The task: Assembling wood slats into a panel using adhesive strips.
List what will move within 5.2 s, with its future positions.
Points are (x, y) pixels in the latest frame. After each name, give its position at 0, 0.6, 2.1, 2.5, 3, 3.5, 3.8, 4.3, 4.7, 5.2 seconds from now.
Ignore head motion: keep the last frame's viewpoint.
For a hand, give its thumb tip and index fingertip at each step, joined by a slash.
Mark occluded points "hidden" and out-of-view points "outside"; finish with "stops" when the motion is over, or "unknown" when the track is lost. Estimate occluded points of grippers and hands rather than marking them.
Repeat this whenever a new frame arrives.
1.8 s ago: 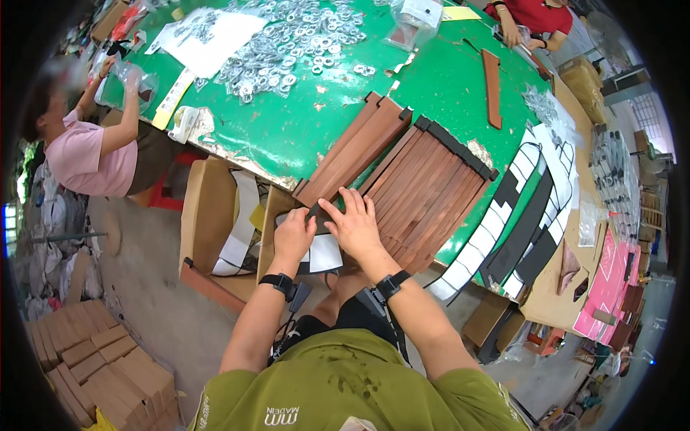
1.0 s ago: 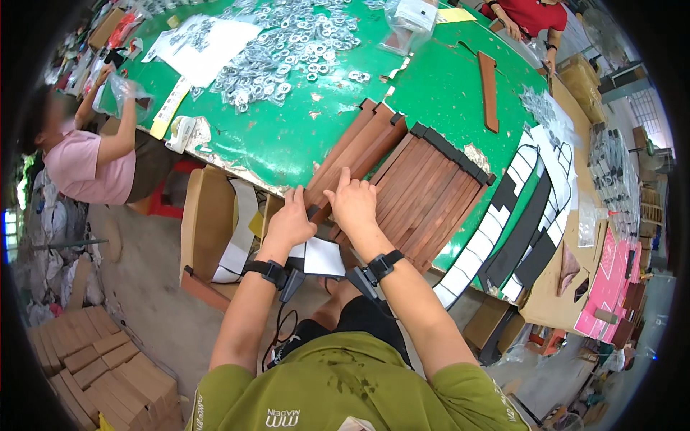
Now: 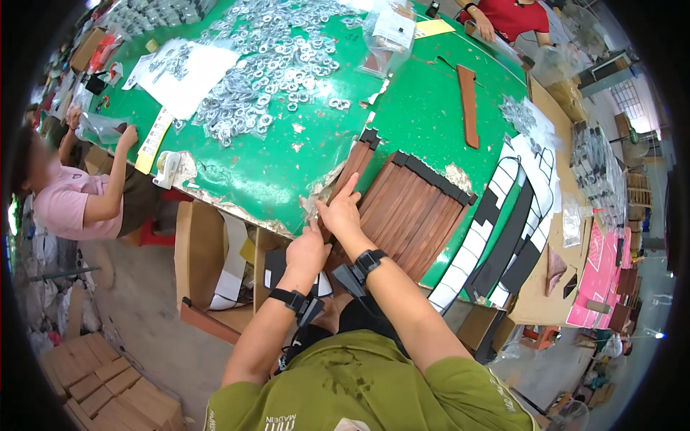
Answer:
bundle of brown wood slats: (351, 178) (427, 187) (452, 118) stops
black and white adhesive pad sheet: (307, 280) (326, 326) (357, 279) (330, 304) (330, 335) (337, 323) (336, 303) (334, 300) (334, 298) (331, 295)
pair of brown wood slats: (373, 194) (373, 194) (373, 194) (373, 194) (373, 194) (373, 194) (364, 207) (364, 202) stops
small black adhesive pad: hidden hidden hidden hidden (333, 315) (342, 294) (324, 268) (329, 255) stops
left hand: (327, 247)/(312, 224) (312, 296)/(306, 277) (343, 240)/(337, 239) (311, 267)/(305, 264) (324, 309)/(314, 296) (338, 303)/(336, 295) (325, 277)/(318, 270) (329, 262)/(321, 257) stops
right hand: (318, 200)/(363, 173) (436, 185)/(443, 164) (371, 284)/(364, 264) (344, 331)/(331, 316) (339, 318)/(343, 307) (342, 300)/(339, 286) (336, 270)/(343, 239) (334, 269)/(339, 242) (334, 271)/(337, 242) (333, 271)/(330, 244)

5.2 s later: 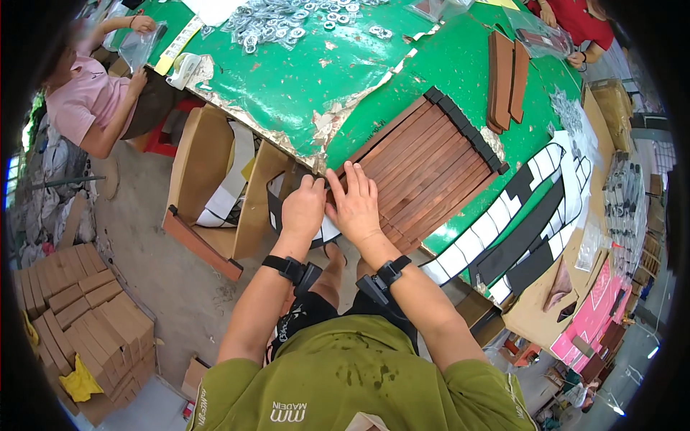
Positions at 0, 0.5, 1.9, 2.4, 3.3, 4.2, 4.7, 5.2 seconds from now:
left hand: (323, 194)/(321, 185) (318, 198)/(314, 188) (309, 192)/(295, 174) (296, 188)/(285, 175) (326, 200)/(321, 188) (333, 188)/(327, 179) stops
right hand: (330, 203)/(334, 172) (330, 203)/(331, 171) (322, 237)/(322, 215) (314, 262)/(315, 255) (349, 190)/(357, 164) (347, 195)/(349, 168) unknown

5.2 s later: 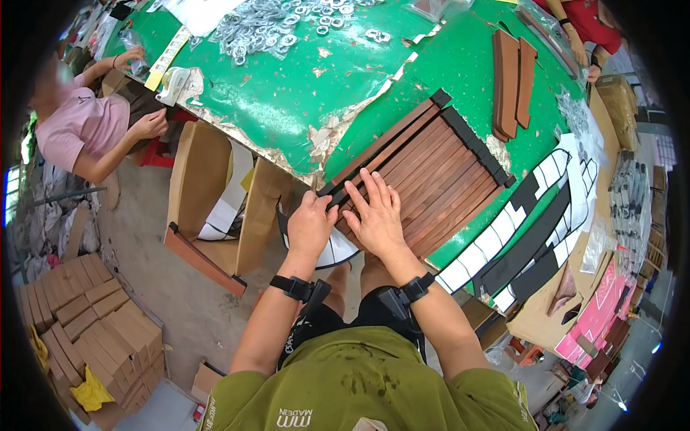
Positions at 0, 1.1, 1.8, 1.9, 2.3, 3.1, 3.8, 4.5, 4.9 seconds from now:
black and white adhesive pad sheet: (332, 248) (325, 253) (336, 236) (337, 233) (335, 232) (332, 232) stops
pair of brown wood slats: (386, 145) (377, 148) (401, 133) stops
small black adhesive pad: (337, 197) (326, 209) hidden hidden hidden hidden hidden hidden hidden
left hand: (334, 209)/(328, 200) (321, 220)/(315, 212) (357, 189)/(345, 167) (361, 191)/(346, 172) (364, 193)/(345, 180) (361, 194)/(340, 179) (357, 193)/(342, 181) stops
right hand: (346, 214)/(347, 186) (416, 144)/(432, 119) (426, 118)/(439, 104) (421, 115)/(434, 100) (427, 118)/(442, 105) (427, 120)/(439, 104) (427, 123)/(438, 104) (428, 119)/(437, 103) (426, 120)/(440, 97)

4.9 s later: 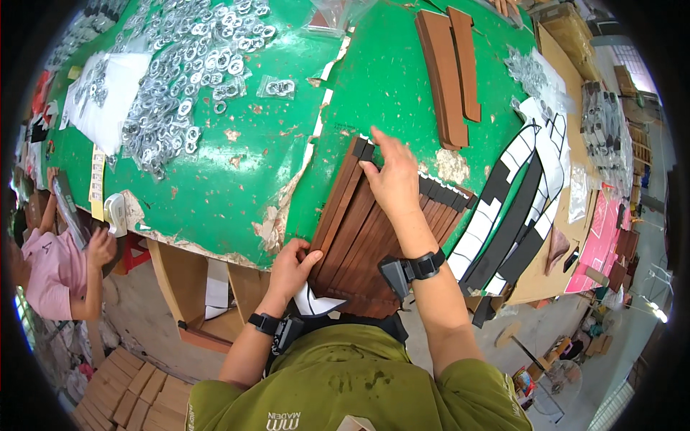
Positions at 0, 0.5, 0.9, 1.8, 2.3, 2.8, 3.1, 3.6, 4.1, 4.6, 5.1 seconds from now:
black and white adhesive pad sheet: (314, 304) (310, 301) (312, 301) (314, 302) (316, 302) (317, 303) (316, 302) (315, 301) (312, 298) (310, 302) (301, 294)
pair of brown wood slats: (340, 198) (338, 198) (337, 199) (338, 199) (339, 196) (338, 197) (338, 196) (338, 196) (337, 194) (337, 197) (325, 198)
left hand: (318, 254)/(306, 248) (319, 252)/(304, 246) (320, 252)/(305, 245) (321, 253)/(306, 247) (317, 250)/(307, 246) (316, 250)/(307, 247) (315, 250)/(306, 247) (317, 249)/(306, 246) (317, 246)/(305, 242) (318, 260)/(301, 241) (306, 253)/(289, 234)
right hand: (365, 163)/(372, 133) (359, 163)/(375, 128) (356, 158)/(365, 137) (356, 158)/(368, 149) (355, 156)/(369, 138) (358, 158)/(369, 140) (356, 158)/(366, 139) (355, 158)/(361, 130) (349, 161)/(367, 121) (356, 159)/(389, 120) (360, 187)/(386, 150)

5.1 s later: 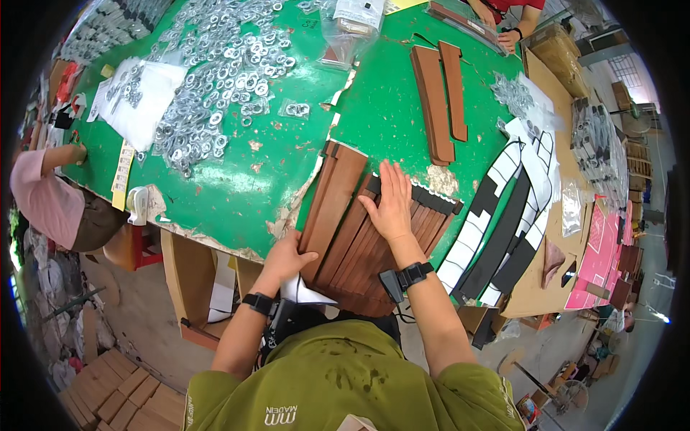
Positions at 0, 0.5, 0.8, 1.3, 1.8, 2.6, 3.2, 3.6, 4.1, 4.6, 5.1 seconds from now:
black and white adhesive pad sheet: (304, 293) (249, 276) (287, 287) (372, 309) (375, 328) (278, 339) (272, 341) (307, 331) (282, 327) (278, 324) (274, 321)
pair of brown wood slats: (331, 207) (244, 195) (241, 202) stops
small black adhesive pad: hidden hidden hidden hidden hidden (331, 310) (316, 311) (312, 289) (305, 280) stops
left hand: (312, 255)/(298, 238) (236, 240)/(224, 231) (264, 246)/(257, 242) (343, 317)/(340, 307) (349, 329)/(336, 307) (255, 325)/(249, 320) (318, 317)/(311, 310) (312, 294)/(307, 289) (306, 287)/(296, 281) stops
right hand: (362, 196)/(384, 163) (366, 195)/(383, 166) (322, 274)/(325, 240) (391, 274)/(392, 239) (368, 354)/(366, 351) (334, 313)/(338, 305) (329, 311)/(337, 293) (320, 296)/(322, 274) (317, 295)/(316, 270) (316, 296)/(317, 265) (316, 296)/(305, 274)

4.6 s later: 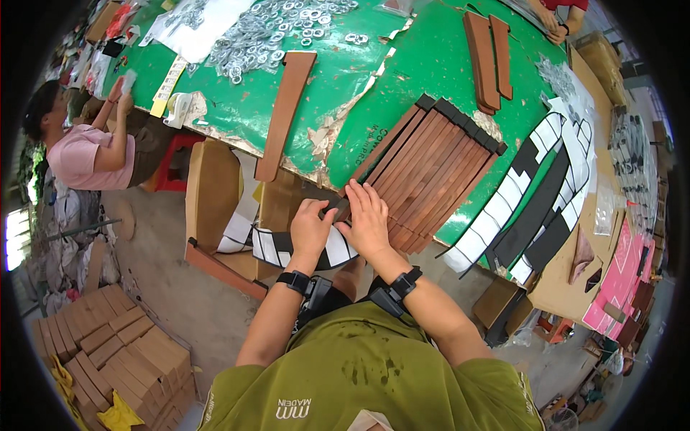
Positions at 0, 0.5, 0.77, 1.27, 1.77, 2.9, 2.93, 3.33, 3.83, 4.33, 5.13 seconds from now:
black and white adhesive pad sheet: (293, 248) (289, 244) (285, 248) (285, 247) (283, 246) (304, 242) (304, 241) (318, 235) (327, 233) (320, 264) (326, 250)
tapered brown wood slat: (388, 142) (387, 142) (387, 144) (384, 145) (365, 142) (275, 106) stops
tapered brown wood slat: (396, 150) (394, 150) (394, 152) (394, 153) (383, 149) (376, 142) stops
small black adhesive pad: hidden hidden hidden hidden hidden hidden hidden hidden hidden (330, 218) (304, 211)
left hand: (334, 211)/(325, 203) (333, 213)/(326, 206) (332, 215)/(325, 207) (329, 215)/(323, 208) (322, 207)/(316, 197) (287, 194)/(279, 195) (292, 194)/(286, 194) (302, 189)/(300, 187) (313, 218)/(306, 199) (300, 233)/(300, 237) (310, 214)/(303, 208)
right hand: (342, 225)/(350, 187) (341, 224)/(335, 193) (340, 223)/(332, 196) (337, 220)/(327, 198) (337, 222)/(341, 185) (358, 208)/(361, 184) (350, 212)/(350, 190) (316, 252)/(310, 216) (324, 246)/(315, 226) (333, 221)/(340, 212) (344, 180)/(336, 167)

